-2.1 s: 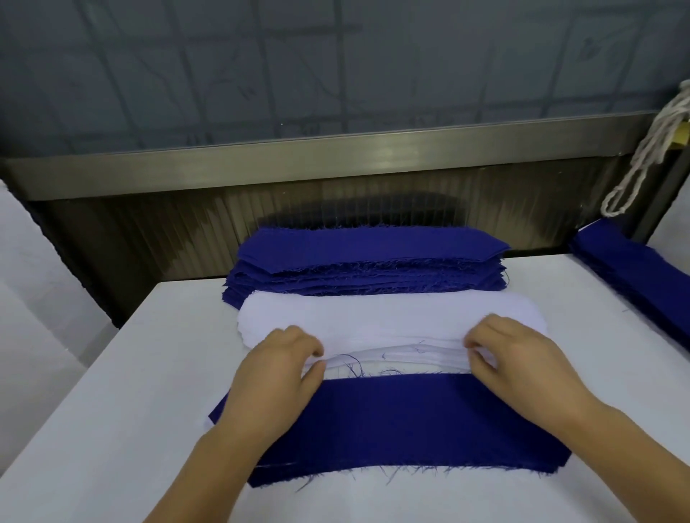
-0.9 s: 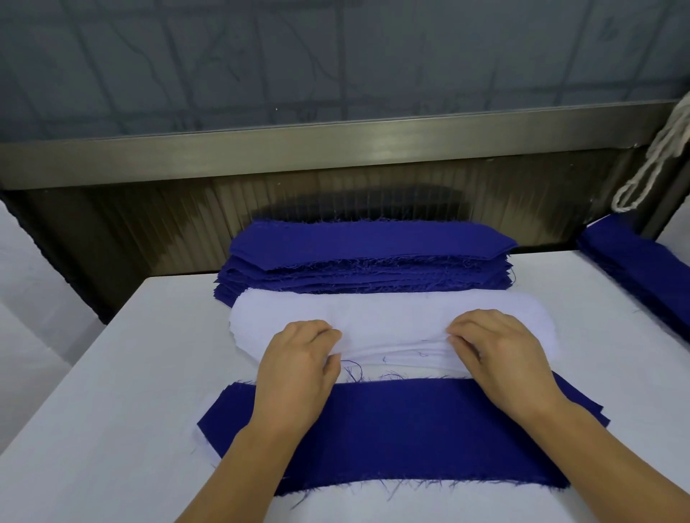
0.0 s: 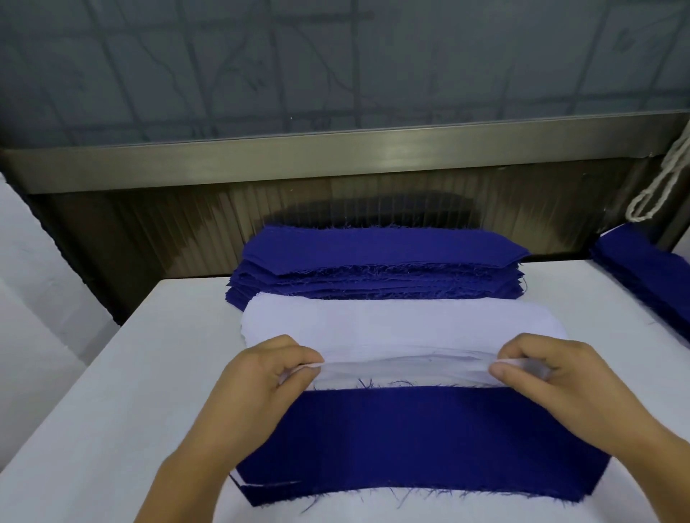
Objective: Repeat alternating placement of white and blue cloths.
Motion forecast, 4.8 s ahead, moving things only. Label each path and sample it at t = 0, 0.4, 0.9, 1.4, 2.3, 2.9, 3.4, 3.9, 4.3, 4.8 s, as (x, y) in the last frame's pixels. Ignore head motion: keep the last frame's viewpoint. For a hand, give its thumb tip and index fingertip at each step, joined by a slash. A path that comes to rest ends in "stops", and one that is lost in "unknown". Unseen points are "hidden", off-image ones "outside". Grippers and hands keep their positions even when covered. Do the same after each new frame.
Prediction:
white cloth strip: (410, 361) (405, 420) (405, 423) (410, 430) (407, 434) (414, 435) stops
white cloth strip: (408, 325) (408, 325) (408, 325) (408, 325) (408, 325) (405, 324) (405, 326) (412, 356) (413, 399) (407, 408)
left hand: (312, 370)/(326, 367) (287, 386)/(310, 393) (271, 428)/(307, 436) (271, 437)/(309, 449) (310, 402)/(313, 416) (328, 364)/(331, 340) (322, 365)/(330, 357) (311, 361)/(330, 363) (306, 375)/(312, 375) (278, 431)/(303, 426)
right hand: (493, 370)/(498, 376) (499, 391)/(499, 397) (514, 435)/(506, 443) (545, 462)/(538, 464) (523, 419)/(529, 429) (487, 355)/(479, 343) (487, 354)/(488, 350) (503, 366)/(494, 363) (508, 384)/(506, 384) (521, 415)/(507, 422)

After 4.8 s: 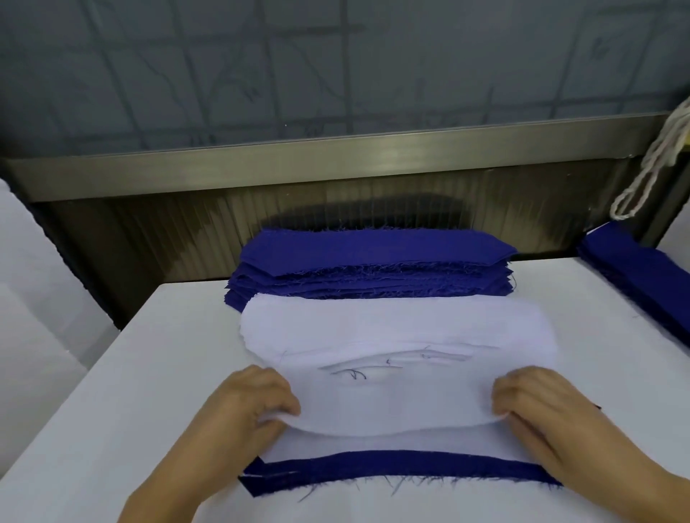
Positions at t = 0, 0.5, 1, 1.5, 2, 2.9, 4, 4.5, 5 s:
white cloth strip: (399, 399) (404, 415) (404, 417) (399, 418) (399, 417) (404, 419) stops
left hand: (276, 425)/(300, 419) (289, 432)/(311, 439) (287, 433)/(312, 444) (259, 432)/(289, 436) (240, 425)/(267, 436) (316, 433)/(338, 410) (331, 263)/(330, 237) (319, 264)/(326, 258) (320, 258)/(333, 253)
right hand: (507, 403)/(495, 411) (530, 434)/(519, 442) (530, 447)/(528, 452) (516, 433)/(516, 433) (526, 434)/(526, 426) (510, 454)/(488, 428) (451, 262)/(442, 243) (458, 258)/(450, 253) (455, 262)/(451, 257)

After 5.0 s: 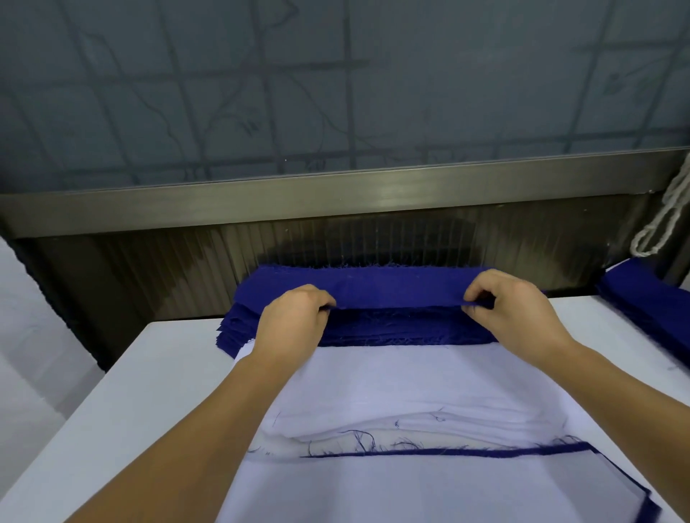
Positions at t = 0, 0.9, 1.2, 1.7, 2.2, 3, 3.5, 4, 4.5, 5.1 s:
blue cloth strip: (383, 288) outside (433, 434) outside outside outside outside outside stops
left hand: (321, 301)/(334, 294) (294, 468)/(301, 483) (269, 423)/(290, 416) outside/(306, 519) outside outside (286, 508)/(306, 516) (346, 412)/(337, 362) (320, 432)/(328, 407) (311, 431)/(324, 424)
right hand: (468, 307)/(464, 302) (531, 448)/(523, 462) (577, 390)/(559, 400) outside outside outside (569, 496)/(575, 505) (467, 412)/(456, 368) (495, 412)/(489, 401) (511, 419)/(500, 420)

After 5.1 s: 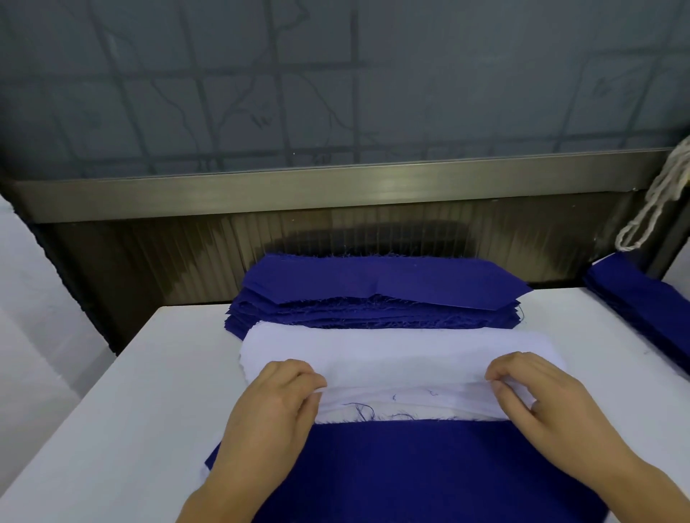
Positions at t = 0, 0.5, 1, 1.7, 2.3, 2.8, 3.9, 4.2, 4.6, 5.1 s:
white cloth strip: (405, 358) (414, 492) (410, 385) (405, 461) stops
white cloth strip: hidden (405, 354) (405, 354) (405, 354) (405, 354) (405, 354) (403, 354) (404, 358) (404, 359) (414, 488)
left hand: (316, 400)/(329, 394) (317, 449)/(329, 458) (287, 382)/(295, 378) (296, 475)/(315, 486) (290, 488)/(330, 493) (326, 471)/(342, 454) (312, 404)/(318, 379) (308, 405)/(319, 390) (297, 392)/(313, 381) (303, 444)/(308, 451)
right hand: (497, 391)/(487, 390) (519, 488)/(497, 466) (538, 385)/(519, 384) (549, 477)/(536, 490) (560, 496)/(552, 496) (510, 483)/(508, 489) (495, 390)/(486, 377) (496, 394)/(491, 385) (508, 388)/(498, 384) (518, 439)/(512, 443)

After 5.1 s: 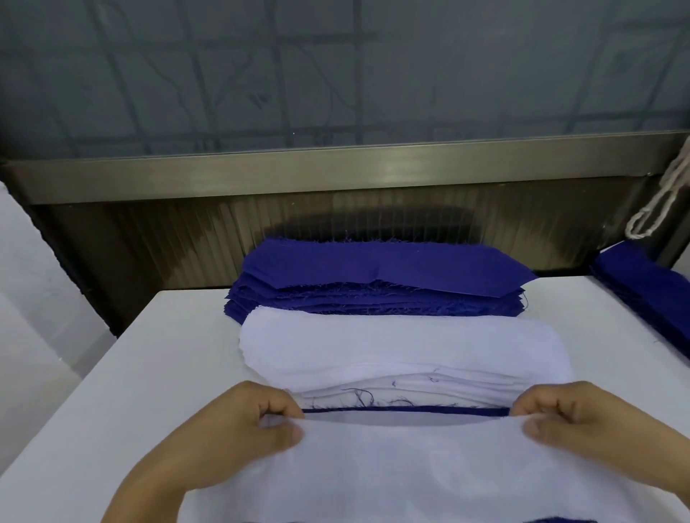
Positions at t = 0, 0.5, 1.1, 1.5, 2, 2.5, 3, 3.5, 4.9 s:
white cloth strip: (412, 473) (410, 385) (407, 441) (405, 446) stops
blue cloth strip: (386, 263) (386, 263) (386, 263) (386, 263) (386, 263) (386, 263) (386, 263) (392, 263) (411, 459)
left hand: (301, 429)/(306, 435) (287, 397)/(288, 408) (281, 471)/(292, 475) (275, 471)/(290, 476) (270, 479)/(288, 483) (294, 460)/(312, 464) (296, 431)/(305, 425) (330, 283)/(330, 251) (318, 424)/(320, 428)
right hand: (519, 427)/(513, 430) (544, 398)/(523, 387) (542, 455)/(533, 466) (547, 468)/(538, 478) (550, 467)/(542, 477) (514, 471)/(505, 473) (526, 406)/(515, 414) (465, 300)/(459, 281) (492, 419)/(490, 426)

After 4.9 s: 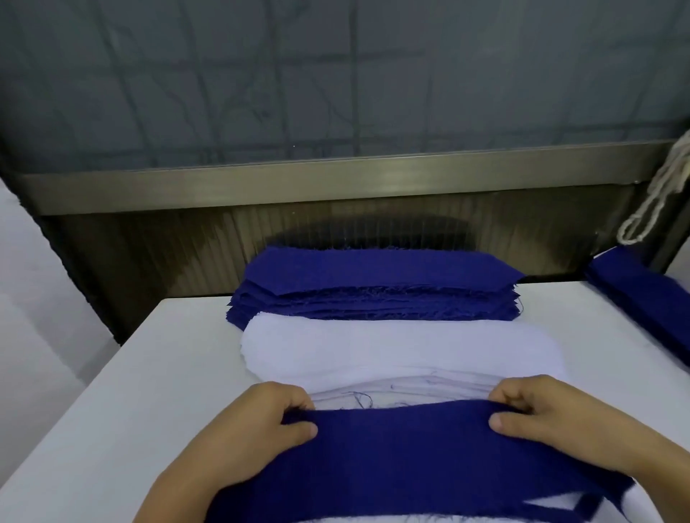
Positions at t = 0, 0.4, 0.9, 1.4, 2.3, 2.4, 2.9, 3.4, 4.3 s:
blue cloth strip: (408, 458) (412, 425) (409, 448) (405, 448) (400, 452) (400, 452) (403, 452) (407, 462) (404, 461)
left hand: (318, 426)/(320, 430) (302, 406)/(315, 402) (289, 463)/(315, 456) (281, 470)/(303, 454) (248, 478)/(262, 469) (250, 473)/(259, 471) (252, 473)/(269, 479) (308, 474)/(311, 463) (310, 467)/(308, 452)
right hand: (487, 421)/(486, 428) (508, 397)/(501, 403) (518, 457)/(512, 462) (547, 500)/(535, 482) (545, 496)/(542, 478) (550, 500)/(541, 478) (548, 493)/(538, 470) (510, 487)/(506, 476) (581, 468)/(548, 447)

